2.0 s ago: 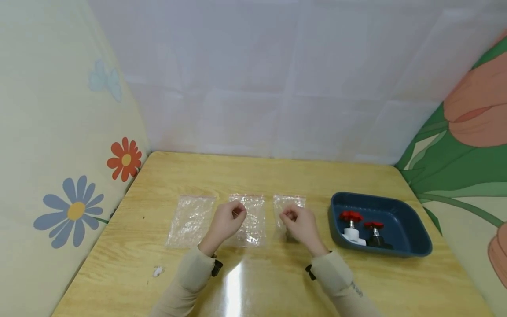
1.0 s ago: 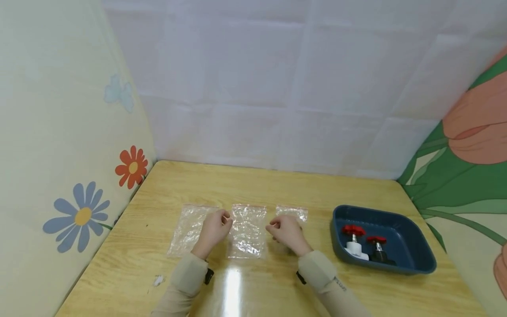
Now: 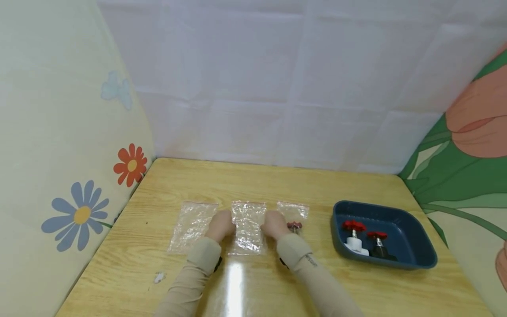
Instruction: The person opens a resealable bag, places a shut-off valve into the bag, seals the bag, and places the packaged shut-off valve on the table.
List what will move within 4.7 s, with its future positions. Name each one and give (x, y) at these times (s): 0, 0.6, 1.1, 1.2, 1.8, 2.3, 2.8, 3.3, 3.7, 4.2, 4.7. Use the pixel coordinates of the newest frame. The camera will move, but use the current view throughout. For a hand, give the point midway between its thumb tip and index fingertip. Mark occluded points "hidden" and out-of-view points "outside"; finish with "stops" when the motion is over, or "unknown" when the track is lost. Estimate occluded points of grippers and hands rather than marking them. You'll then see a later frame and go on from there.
left hand: (231, 229) (230, 230) (232, 226) (232, 225) (236, 222) (234, 224) (231, 222) (229, 204) (238, 205) (239, 211) (238, 213)

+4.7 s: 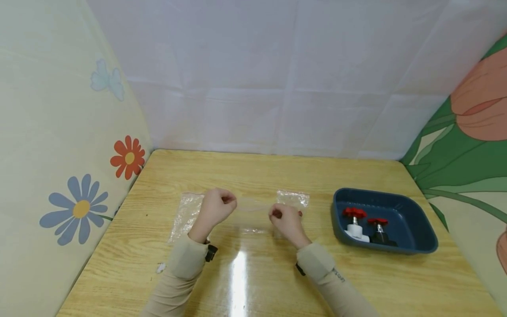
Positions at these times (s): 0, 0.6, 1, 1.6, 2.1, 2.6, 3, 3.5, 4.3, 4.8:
right hand: (272, 219) (273, 219) (275, 208) (267, 206) (272, 207) (271, 207) (272, 207) (271, 207) (270, 204) (283, 205)

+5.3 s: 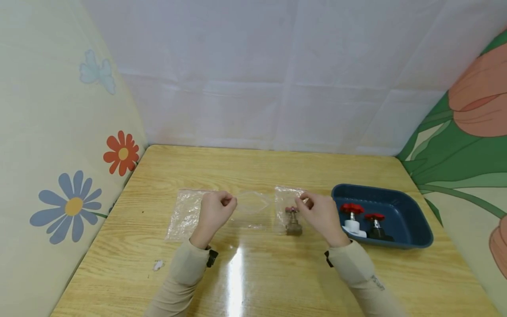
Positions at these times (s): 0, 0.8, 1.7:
right hand: (301, 202) (341, 199) (380, 203)

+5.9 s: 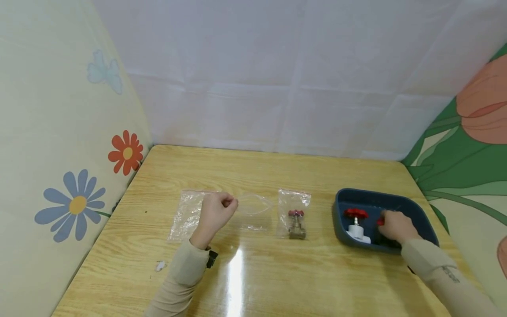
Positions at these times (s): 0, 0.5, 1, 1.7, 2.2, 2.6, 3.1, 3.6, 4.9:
black shut-off valve with red handwheel: (383, 232) (385, 232) (388, 233) (388, 234) (388, 233) (386, 229) (383, 223) (367, 218) (329, 210)
right hand: (388, 228) (392, 231) (395, 233) (396, 237) (397, 234) (396, 229) (392, 224) (376, 219) (339, 212)

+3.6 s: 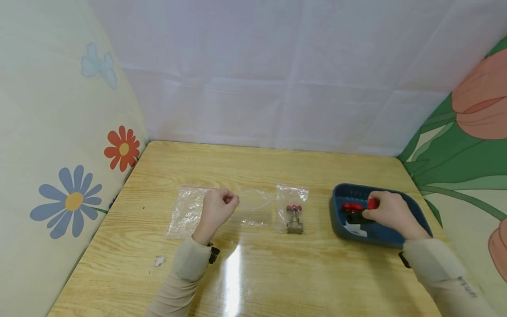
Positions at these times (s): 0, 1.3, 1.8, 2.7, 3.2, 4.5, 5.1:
black shut-off valve with red handwheel: (364, 212) (327, 205) (317, 201) (293, 195) (283, 192) (263, 193) (263, 193)
right hand: (373, 214) (336, 206) (327, 203) (302, 196) (291, 193) (270, 193) (266, 192)

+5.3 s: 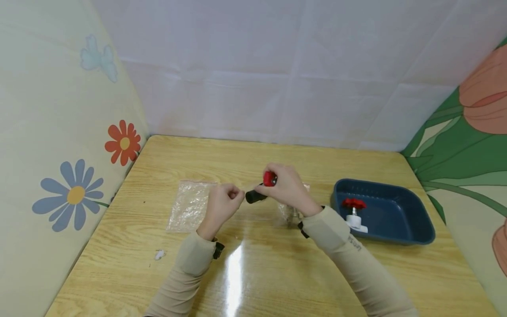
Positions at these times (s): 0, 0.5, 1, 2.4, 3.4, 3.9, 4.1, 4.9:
clear resealable plastic bag: (256, 210) (255, 210) (256, 211) (254, 214) (253, 214) (252, 215) (252, 215) (252, 221)
black shut-off valve with red handwheel: (262, 188) (260, 191) (258, 195) (256, 201) (255, 201) (254, 203) (254, 204) (256, 208)
left hand: (244, 196) (244, 196) (245, 197) (248, 195) (251, 194) (252, 192) (253, 193) (255, 198)
right hand: (262, 187) (261, 188) (256, 190) (254, 201) (256, 205) (254, 205) (256, 206) (257, 211)

